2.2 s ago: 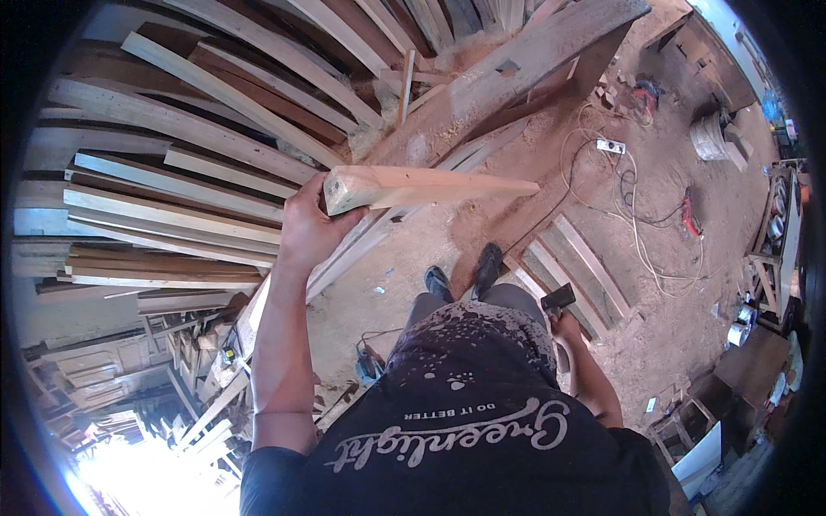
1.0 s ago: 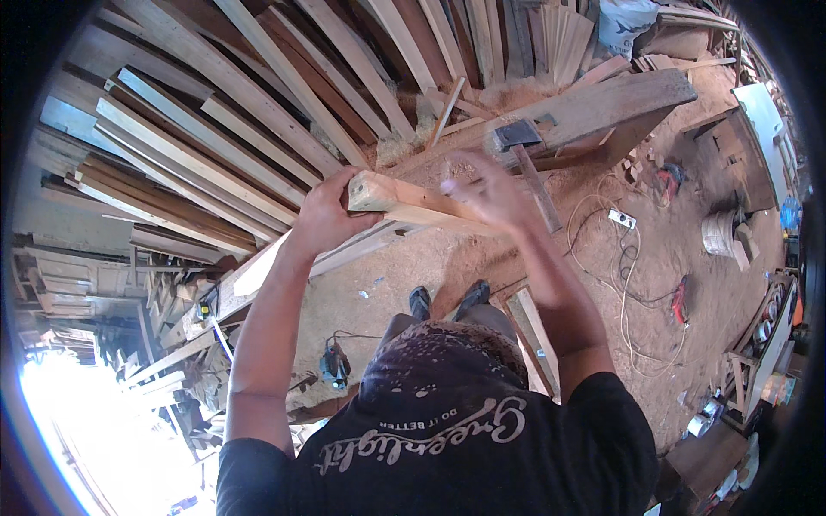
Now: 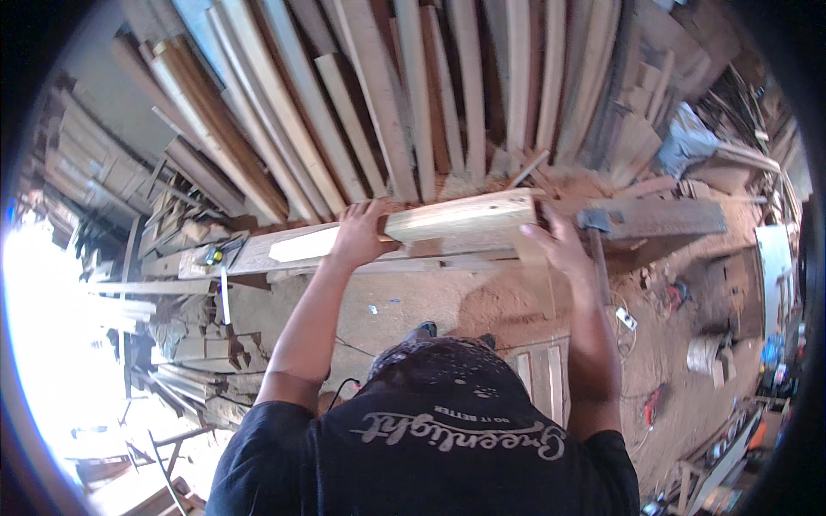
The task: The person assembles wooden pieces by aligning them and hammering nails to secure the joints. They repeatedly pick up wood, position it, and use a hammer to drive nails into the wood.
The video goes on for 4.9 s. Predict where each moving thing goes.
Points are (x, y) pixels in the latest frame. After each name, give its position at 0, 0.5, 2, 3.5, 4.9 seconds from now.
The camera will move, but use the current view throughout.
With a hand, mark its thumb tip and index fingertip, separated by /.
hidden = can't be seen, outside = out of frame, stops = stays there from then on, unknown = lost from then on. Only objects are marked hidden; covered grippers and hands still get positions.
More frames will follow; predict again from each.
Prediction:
L-shaped wooden frame: (484, 222) (487, 208) (508, 212) hidden hidden
left hand: (395, 246)/(387, 200) (391, 244)/(386, 204) (526, 372)/(519, 360) (678, 409)/(673, 403) (735, 383)/(732, 381)
right hand: (524, 228)/(528, 203) (524, 223)/(536, 192) (482, 472)/(471, 470) (630, 495)/(628, 497) (709, 453)/(708, 452)

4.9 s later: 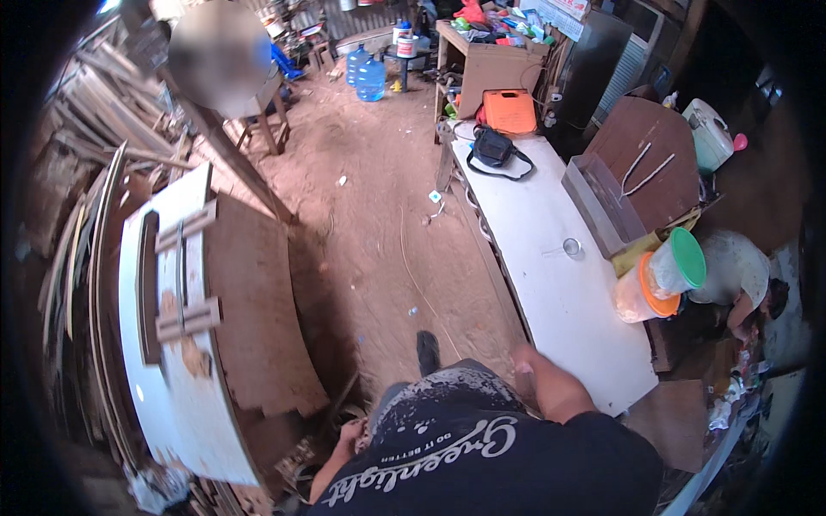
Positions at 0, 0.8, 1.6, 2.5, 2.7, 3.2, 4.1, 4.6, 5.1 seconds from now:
left hand: (366, 413)/(362, 418) (329, 218)/(331, 226) (358, 157)/(354, 166) (350, 167)/(347, 176) (340, 188)/(338, 196) (348, 174)/(343, 182) (335, 121)/(332, 128) (348, 85)/(345, 91) (352, 68)/(349, 75)
right hand: (519, 368)/(517, 366) (478, 204)/(477, 211) (510, 102)/(509, 104) (505, 105)/(506, 107) (518, 113)/(518, 114) (437, 141)/(440, 143) (401, 99)/(406, 102) (412, 57)/(414, 62) (410, 45)/(413, 44)

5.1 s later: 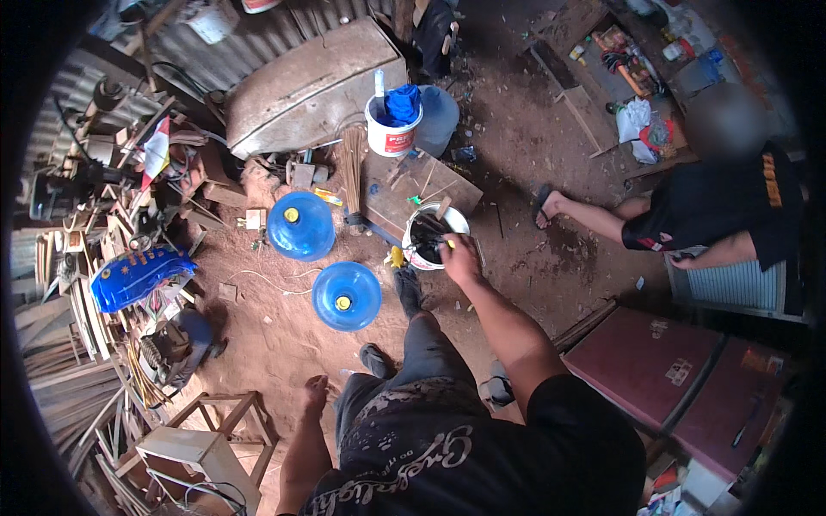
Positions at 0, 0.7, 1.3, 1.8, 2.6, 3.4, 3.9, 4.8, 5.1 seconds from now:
black plastic bag: (430, 236) (443, 251) (395, 272) (433, 262) (366, 247) (345, 273) (346, 274) (384, 301) (377, 301)
left hand: (326, 375)/(324, 377) (418, 262)/(420, 267) (385, 263)/(399, 273) (425, 268)/(420, 259) (347, 272)/(366, 261) (317, 285)/(341, 264) (316, 283)/(351, 263) (356, 291)/(375, 287) (336, 287)/(368, 282)
right hand: (444, 247)/(449, 237) (456, 265)/(453, 252) (441, 265)/(440, 264) (444, 266)/(442, 262) (400, 230)/(406, 207) (386, 316)/(390, 304) (387, 271)/(371, 228) (392, 295)/(398, 281) (407, 293)/(416, 291)

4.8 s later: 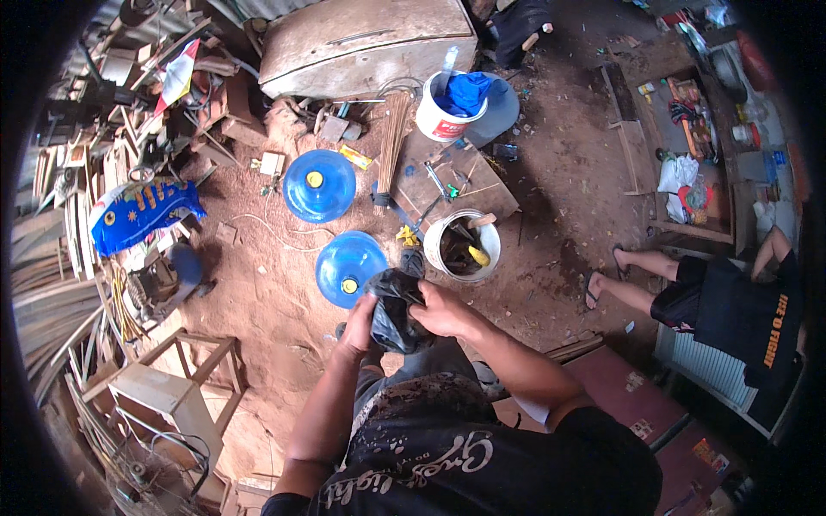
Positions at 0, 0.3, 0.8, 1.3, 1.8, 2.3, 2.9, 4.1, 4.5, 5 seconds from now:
black plastic bag: (398, 311) (390, 307) (408, 290) (464, 251) (471, 246) (473, 256) stops
white bucket with red label: (449, 110) (449, 110) (449, 110) (449, 110) (449, 110) (449, 110) (449, 110) (412, 129) (347, 189) (338, 224)
blue cloth bag: (465, 94) (465, 94) (465, 94) (465, 94) (465, 94) (465, 94) (465, 94) (417, 121) (324, 191) (514, 116)
small bunch of metal nails: hidden (423, 299) hidden hidden hidden (301, 453) (355, 459) hidden hidden hidden
left hand: (370, 291)/(389, 287) (350, 282)/(383, 279) (377, 273)/(408, 274) (401, 322)/(396, 298) (345, 384)/(331, 367) (309, 467)/(303, 449) (334, 464)/(338, 464) (372, 215)/(352, 211) (346, 243)/(312, 223) (336, 270)/(307, 249)
right hand: (408, 306)/(415, 290) (424, 309)/(432, 305) (418, 322)/(425, 282) (464, 282)/(477, 256) (482, 258)/(489, 233) (307, 456)/(306, 450) (317, 424)/(314, 413) (438, 157)/(451, 135) (363, 211)/(354, 156) (652, 83)/(620, 50)

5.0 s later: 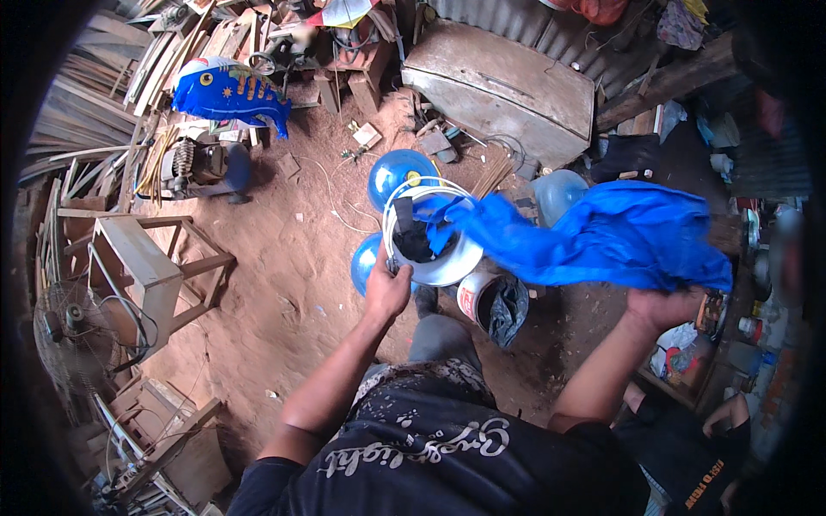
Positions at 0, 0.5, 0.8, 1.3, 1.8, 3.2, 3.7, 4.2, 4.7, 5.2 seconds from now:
white bucket with red label: (432, 232) (435, 243) (451, 270) (471, 275) (476, 274) (444, 286) (457, 302) (462, 251) (509, 224) hidden
blue cloth bag: (607, 239) (438, 278) (429, 282) (450, 291) (553, 278) (509, 290) (460, 294) (465, 264) (535, 215) hidden
flat metal ruler: hidden hidden hidden hidden (587, 187) hidden (518, 329) (522, 256) hidden hidden
small bunch of metal nails: hidden hidden hidden hidden hidden hidden hidden hidden (310, 341) (306, 415)
left hand: (407, 265)/(391, 234) (412, 283)/(392, 244) (416, 301)/(398, 257) (430, 288)/(411, 249) (436, 280)/(426, 248) (412, 300)/(397, 269) (421, 311)/(414, 281) (441, 267)/(420, 247) (317, 333)/(321, 340) (306, 412)/(309, 409)
right hand: (700, 270)/(694, 239) (489, 291)/(493, 256) (439, 277)/(440, 258) (472, 282)/(467, 263) (557, 289)/(555, 238) (530, 294)/(537, 263) (442, 311)/(438, 285) (477, 270)/(487, 266) (518, 216)/(510, 222) (387, 227)/(384, 233)

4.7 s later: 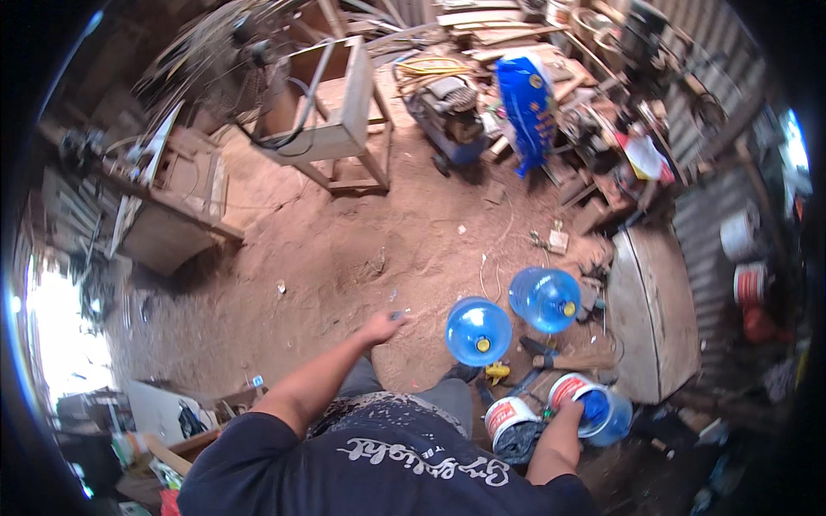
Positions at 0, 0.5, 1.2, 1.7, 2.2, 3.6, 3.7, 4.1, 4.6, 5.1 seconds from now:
small bunch of metal nails: (396, 315) (301, 339) (204, 319) (152, 321) (129, 352) (95, 337) (93, 333) (94, 320) (90, 319) (96, 312)
left hand: (411, 318)/(401, 323) (306, 338)/(310, 339) (198, 314)/(201, 309) (149, 320)/(151, 314) (127, 351)/(127, 347) (94, 333)/(96, 332) (93, 329)/(94, 328) (93, 317)/(95, 317) (90, 315)/(91, 315) (100, 314)/(99, 314)
right hand: (585, 397)/(575, 395) (519, 314)/(513, 314) (203, 317)/(212, 321) (149, 318)/(155, 321) (123, 336)/(128, 338) (94, 333)/(97, 334) (93, 329)/(95, 330) (95, 320)/(97, 322) (87, 310)/(89, 312) (92, 297)/(93, 298)

